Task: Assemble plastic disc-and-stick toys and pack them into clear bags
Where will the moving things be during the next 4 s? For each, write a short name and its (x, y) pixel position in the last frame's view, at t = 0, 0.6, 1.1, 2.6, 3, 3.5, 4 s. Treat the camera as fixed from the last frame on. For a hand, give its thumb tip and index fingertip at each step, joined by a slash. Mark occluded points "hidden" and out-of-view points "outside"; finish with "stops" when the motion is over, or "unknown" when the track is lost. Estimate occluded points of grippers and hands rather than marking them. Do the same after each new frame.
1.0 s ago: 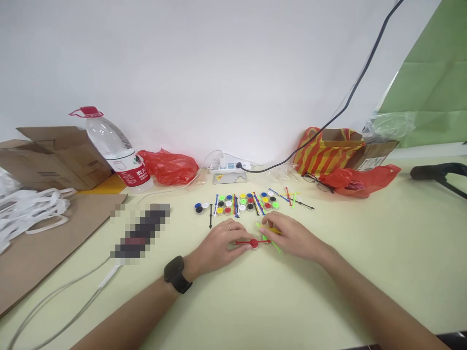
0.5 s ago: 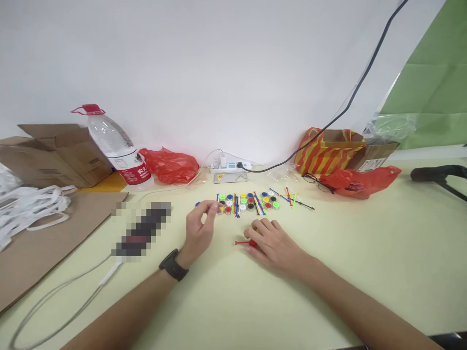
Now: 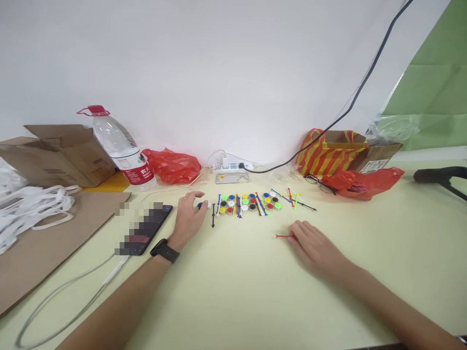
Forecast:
red disc-and-stick toy: (287, 236) (322, 227) (328, 231) stops
white plastic stick: hidden hidden hidden hidden hidden (251, 210) (267, 226)
left hand: (205, 201)/(204, 196) (214, 208)/(213, 204) (211, 205)/(211, 203) (217, 215)/(214, 215) (218, 214)/(214, 218) (215, 209)/(213, 215) (253, 241)/(260, 246)
right hand: (291, 240)/(293, 244) (325, 234)/(326, 233) (304, 248)/(306, 255) (241, 222)/(249, 229) (242, 221)/(249, 229) (249, 210)/(252, 220) (263, 221)/(266, 224)

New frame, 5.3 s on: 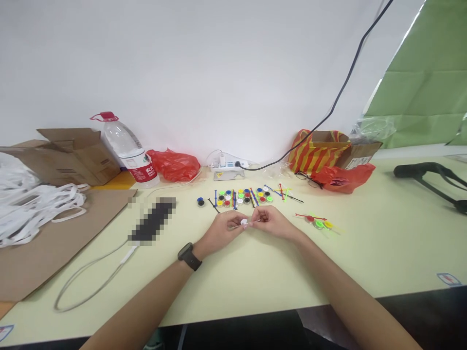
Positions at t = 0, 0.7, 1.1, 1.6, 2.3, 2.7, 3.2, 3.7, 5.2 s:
left hand: (250, 226)/(250, 222) (248, 229)/(245, 230) (247, 224)/(246, 224) (244, 220)/(244, 216) (245, 221)/(244, 218) (246, 221)/(244, 217) (250, 228)/(249, 227) (220, 205)/(223, 202) (199, 197)/(204, 195)
right hand: (247, 226)/(254, 225) (247, 227)/(252, 228) (249, 220)/(250, 222) (260, 204)/(262, 228) (264, 196)/(263, 219) (258, 203)/(257, 215) (247, 225)/(251, 226) (269, 222)/(266, 215) (275, 202)/(281, 216)

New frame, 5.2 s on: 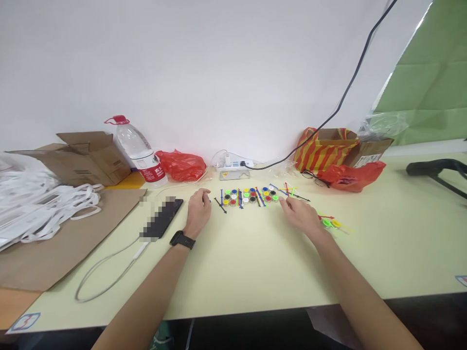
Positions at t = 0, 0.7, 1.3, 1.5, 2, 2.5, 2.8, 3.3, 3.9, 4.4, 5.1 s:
black plastic disc: hidden hidden (238, 219) (236, 217) (242, 215) (243, 213) (247, 215) (245, 221) (253, 219) (251, 217) (249, 211)
black plastic stick: (220, 205) (222, 206) (252, 219) (252, 215) (251, 208) (249, 213) (250, 216) (246, 222) (254, 223) (252, 218) (250, 214)
left hand: (206, 195)/(211, 194) (217, 204)/(219, 205) (253, 216)/(251, 222) (252, 214)/(249, 220) (252, 217)/(247, 212) (253, 217)/(250, 212) (252, 220)/(252, 216) (247, 225)/(251, 221) (254, 222)/(255, 219) (252, 217)/(251, 213) (248, 212)/(249, 207)
right hand: (281, 201)/(288, 214) (273, 199)/(284, 213) (252, 223)/(246, 209) (251, 219)/(246, 212) (258, 213)/(255, 208) (255, 216)/(254, 217) (256, 216)/(256, 218) (256, 219)/(255, 222) (259, 213)/(257, 212) (264, 204)/(270, 222) (261, 207)/(263, 212)

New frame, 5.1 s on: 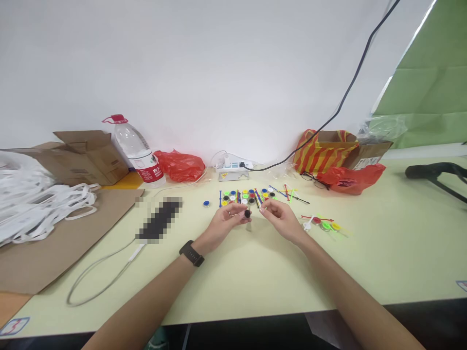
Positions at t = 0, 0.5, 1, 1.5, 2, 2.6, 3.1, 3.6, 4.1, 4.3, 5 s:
black plastic disc: (247, 213) (251, 217) (252, 220) (264, 220) hidden hidden hidden (299, 223) stops
black plastic stick: (248, 216) (251, 220) (251, 218) (264, 221) (282, 215) (273, 215) (285, 217) (297, 218) stops
blue plastic disc: (207, 203) (207, 203) (207, 203) (207, 203) (206, 204) (205, 206) (215, 206) (247, 229) (251, 230) stops
blue plastic stick: (220, 198) (220, 198) (220, 198) (220, 198) (220, 198) (212, 207) (225, 207) (252, 235) (251, 239) (249, 243) (252, 243)
left hand: (246, 214)/(247, 209) (249, 219)/(251, 214) (253, 223)/(253, 221) (213, 200)/(217, 195) (215, 204)/(221, 200) (211, 203)/(215, 205) (224, 204)/(228, 204) (254, 232)/(260, 232) (253, 231)/(253, 231) (253, 232)/(252, 234) (251, 224)/(253, 227)
right hand: (260, 209)/(262, 214) (254, 219)/(255, 222) (252, 225)/(257, 225) (263, 220)/(261, 212) (280, 217)/(277, 209) (268, 218)/(268, 218) (281, 212)/(283, 210) (260, 220)/(256, 219) (261, 237)/(256, 235) (262, 241)/(259, 242) (265, 237)/(263, 240)

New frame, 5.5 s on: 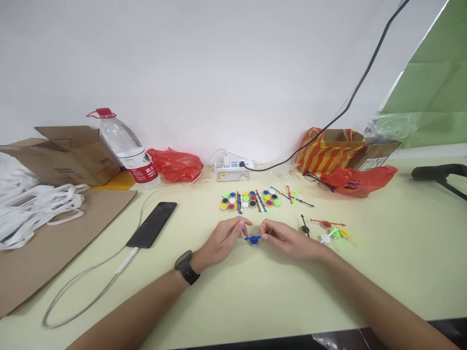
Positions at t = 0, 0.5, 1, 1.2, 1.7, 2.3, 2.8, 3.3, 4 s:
left hand: (245, 224)/(253, 229) (253, 235)/(255, 238) (254, 238)/(257, 240) (254, 238)/(257, 235) (246, 222)/(244, 223) (257, 246)/(259, 242) (247, 226)/(246, 219) (246, 226)/(250, 220) (241, 218)/(247, 220)
right hand: (264, 236)/(267, 242) (260, 236)/(261, 241) (257, 239)/(260, 239) (257, 239)/(260, 238) (261, 225)/(264, 229) (265, 221)/(266, 227) (272, 208)/(271, 225) (296, 212)/(294, 207) (316, 235)/(311, 212)

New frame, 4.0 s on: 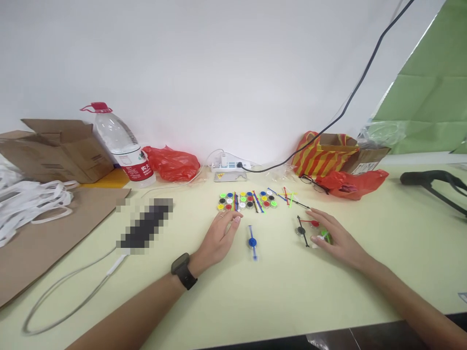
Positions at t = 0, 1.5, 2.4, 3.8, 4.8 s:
red disc-and-stick toy: (314, 224) (256, 250) hidden (244, 241) (243, 237)
green and yellow disc-and-stick toys: (324, 235) (271, 258) (263, 247) (255, 238) (256, 237)
white plastic disc: hidden (274, 267) (262, 255) (263, 242) (265, 244)
white plastic stick: hidden (277, 277) (266, 262) (265, 242) (269, 245)
black plastic disc: (301, 230) (264, 260) (250, 251) (237, 245) (233, 246)
black plastic stick: (302, 231) (264, 259) (256, 256) hidden (241, 251)
blue plastic disc: (252, 242) (251, 241) hidden (239, 241) (234, 240)
blue plastic stick: (252, 242) (249, 238) hidden hidden (239, 242)
left hand: (239, 219)/(245, 220) (249, 234)/(256, 229) (267, 267)/(268, 240) (254, 248)/(255, 237) (239, 222)/(241, 229)
right hand: (312, 237)/(308, 213) (260, 270)/(251, 232) (265, 236)/(260, 204) (265, 249)/(261, 233) (285, 164)/(287, 166)

